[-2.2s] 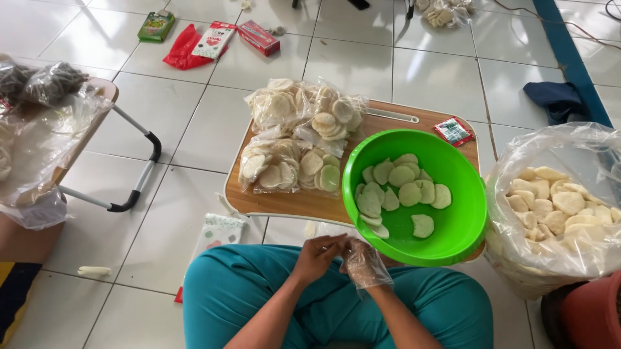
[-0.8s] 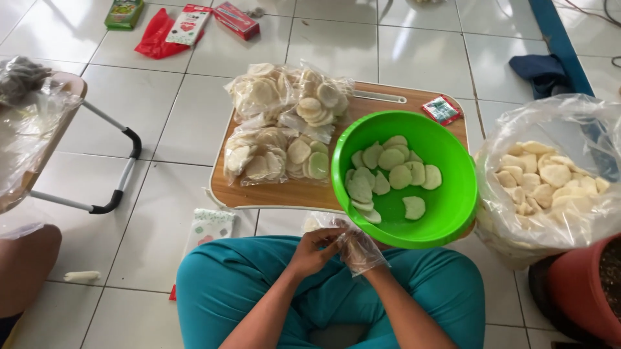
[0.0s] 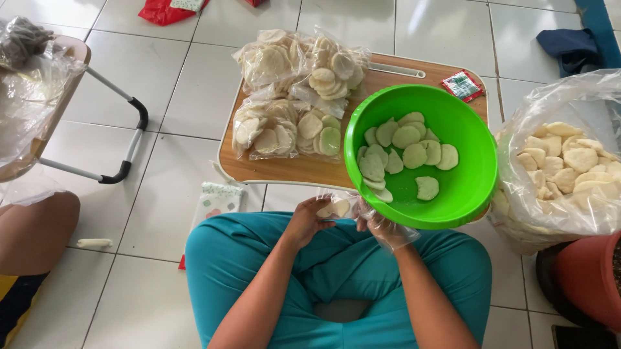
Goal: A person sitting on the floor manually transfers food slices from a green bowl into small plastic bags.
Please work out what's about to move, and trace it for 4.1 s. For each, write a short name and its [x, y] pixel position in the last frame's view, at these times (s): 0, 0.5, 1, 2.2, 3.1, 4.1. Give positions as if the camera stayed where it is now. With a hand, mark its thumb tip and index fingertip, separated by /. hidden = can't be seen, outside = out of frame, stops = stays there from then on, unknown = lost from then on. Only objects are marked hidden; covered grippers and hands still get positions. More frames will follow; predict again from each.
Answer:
small clear plastic bag: [342, 207] [340, 211] [343, 207] [343, 209] [339, 217] [343, 238]
left hand: [328, 196]/[330, 197] [326, 200]/[329, 191] [339, 210]/[336, 195] [334, 205]/[335, 206] [317, 194]/[328, 204] [322, 210]/[334, 208]
right hand: [356, 204]/[359, 226] [357, 214]/[356, 213] [353, 207]/[355, 218] [326, 218]/[339, 223] [345, 233]/[345, 232] [355, 273]/[355, 259]

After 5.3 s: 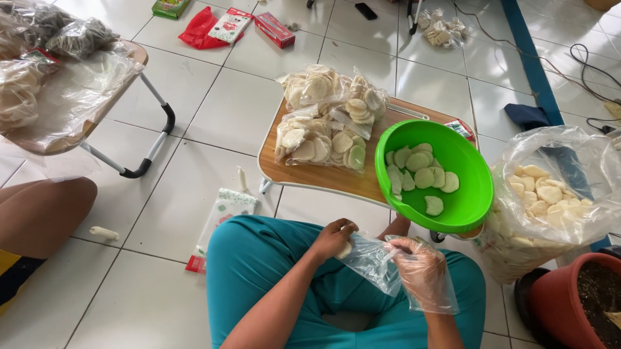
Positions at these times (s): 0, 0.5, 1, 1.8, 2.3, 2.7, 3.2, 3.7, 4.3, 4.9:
small clear plastic bag: [370, 260] [371, 245] [365, 238] [363, 239] [365, 236] [364, 237] [363, 238] [366, 246] [360, 234] [357, 229]
left hand: [351, 226]/[356, 230] [356, 213]/[353, 213] [357, 223]/[353, 215] [356, 232]/[353, 218] [358, 227]/[355, 216] [357, 228]/[355, 217] [356, 219]/[353, 215] [357, 210]/[359, 218] [350, 206]/[355, 217] [347, 204]/[355, 214]
right hand: [390, 250]/[391, 244] [379, 232]/[381, 225] [364, 224]/[362, 223] [360, 221]/[360, 223] [364, 219]/[362, 220] [364, 218]/[363, 220] [368, 222]/[367, 218] [388, 240]/[387, 231] [431, 167]/[426, 164] [402, 176]/[401, 169]

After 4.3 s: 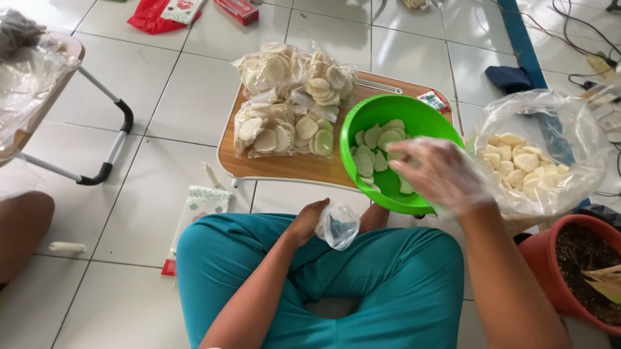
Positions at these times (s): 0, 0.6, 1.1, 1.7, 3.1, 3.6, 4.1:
small clear plastic bag: [338, 226] [334, 222] [334, 222] [331, 221] [326, 225] [321, 227] [349, 224]
round pale food slice: hidden hidden hidden [426, 137] [472, 172] [481, 182] [440, 209]
left hand: [325, 199]/[332, 209] [322, 197]/[331, 206] [320, 197]/[328, 203] [325, 214]/[323, 200] [316, 201]/[318, 197] [314, 202]/[322, 199] [327, 203]/[331, 207]
right hand: [397, 158]/[393, 154] [375, 164]/[374, 156] [378, 151]/[378, 155] [436, 150]/[446, 147] [465, 177]/[474, 164] [480, 191]/[489, 182] [440, 212]/[453, 196]

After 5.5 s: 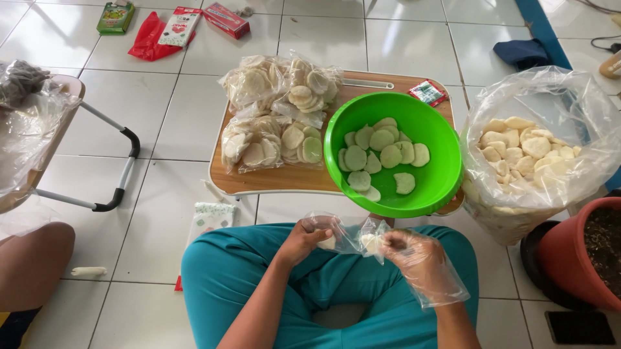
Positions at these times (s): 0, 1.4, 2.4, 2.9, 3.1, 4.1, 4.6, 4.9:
small clear plastic bag: [347, 236] [318, 218] [331, 229] [324, 235] [326, 224] [338, 228] [343, 232] [341, 237]
round pale food slice: [373, 243] [328, 219] [336, 228] [327, 239] [336, 226] [341, 224] hidden hidden
left hand: [332, 233]/[337, 223] [317, 214]/[316, 206] [315, 215]/[318, 207] [316, 224]/[321, 206] [320, 230]/[324, 210] [329, 237]/[338, 223] [327, 234]/[333, 223] [327, 236]/[330, 222]
right hand: [385, 250]/[387, 239] [320, 233]/[336, 216] [355, 225]/[346, 230] [325, 247]/[339, 245] [333, 230]/[347, 233] [346, 226]/[354, 235] [349, 240]/[360, 240] [348, 243]/[355, 246]

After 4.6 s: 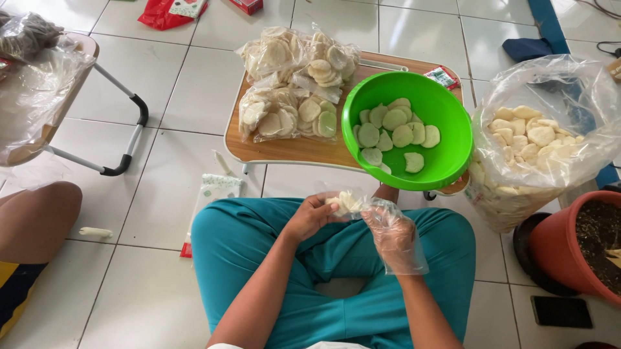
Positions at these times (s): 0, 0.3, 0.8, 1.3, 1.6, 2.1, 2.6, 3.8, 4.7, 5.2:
small clear plastic bag: [353, 204] [352, 208] [345, 204] [334, 204] [331, 198] [339, 204] [336, 204] [327, 203] [329, 211] [329, 210]
left hand: [336, 207]/[342, 197] [336, 208]/[340, 195] [334, 207]/[339, 192] [342, 217]/[340, 205] [342, 213]/[338, 203] [338, 206]/[341, 201] [339, 207]/[338, 194] [304, 185]/[316, 177] [312, 178]/[319, 184] [312, 178]/[319, 185]
right hand: [361, 209]/[371, 211] [362, 210]/[368, 214] [357, 207]/[363, 209] [331, 206]/[347, 210] [335, 202]/[344, 200] [339, 196]/[349, 198] [334, 204]/[349, 208] [354, 211]/[352, 200] [391, 123]/[397, 117] [395, 114]/[399, 111]

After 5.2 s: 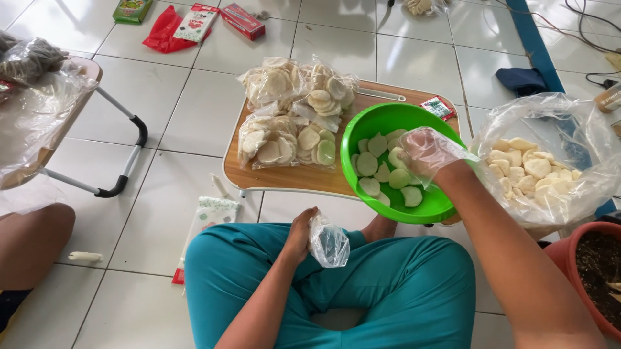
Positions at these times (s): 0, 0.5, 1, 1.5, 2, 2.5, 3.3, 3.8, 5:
small clear plastic bag: [328, 241] [327, 242] [328, 242] [326, 240] [321, 236] [321, 233] [322, 233] stops
round pale food slice: [398, 157] [405, 151] [381, 207] [344, 237] [339, 236] [340, 240] [352, 241] [362, 248] [396, 269]
left hand: [312, 208]/[319, 214] [309, 211]/[316, 214] [310, 211]/[317, 212] [309, 212]/[316, 213] [305, 210]/[317, 215] [304, 209]/[315, 212] [304, 210]/[313, 212] [301, 210]/[312, 213] [297, 217]/[313, 212]
right hand: [398, 150]/[401, 146] [418, 151]/[413, 143] [387, 217]/[393, 198] [353, 245]/[347, 231] [339, 254]/[342, 232] [338, 250]/[341, 242] [353, 251]/[356, 242] [357, 255]/[358, 245] [402, 277]/[371, 221]

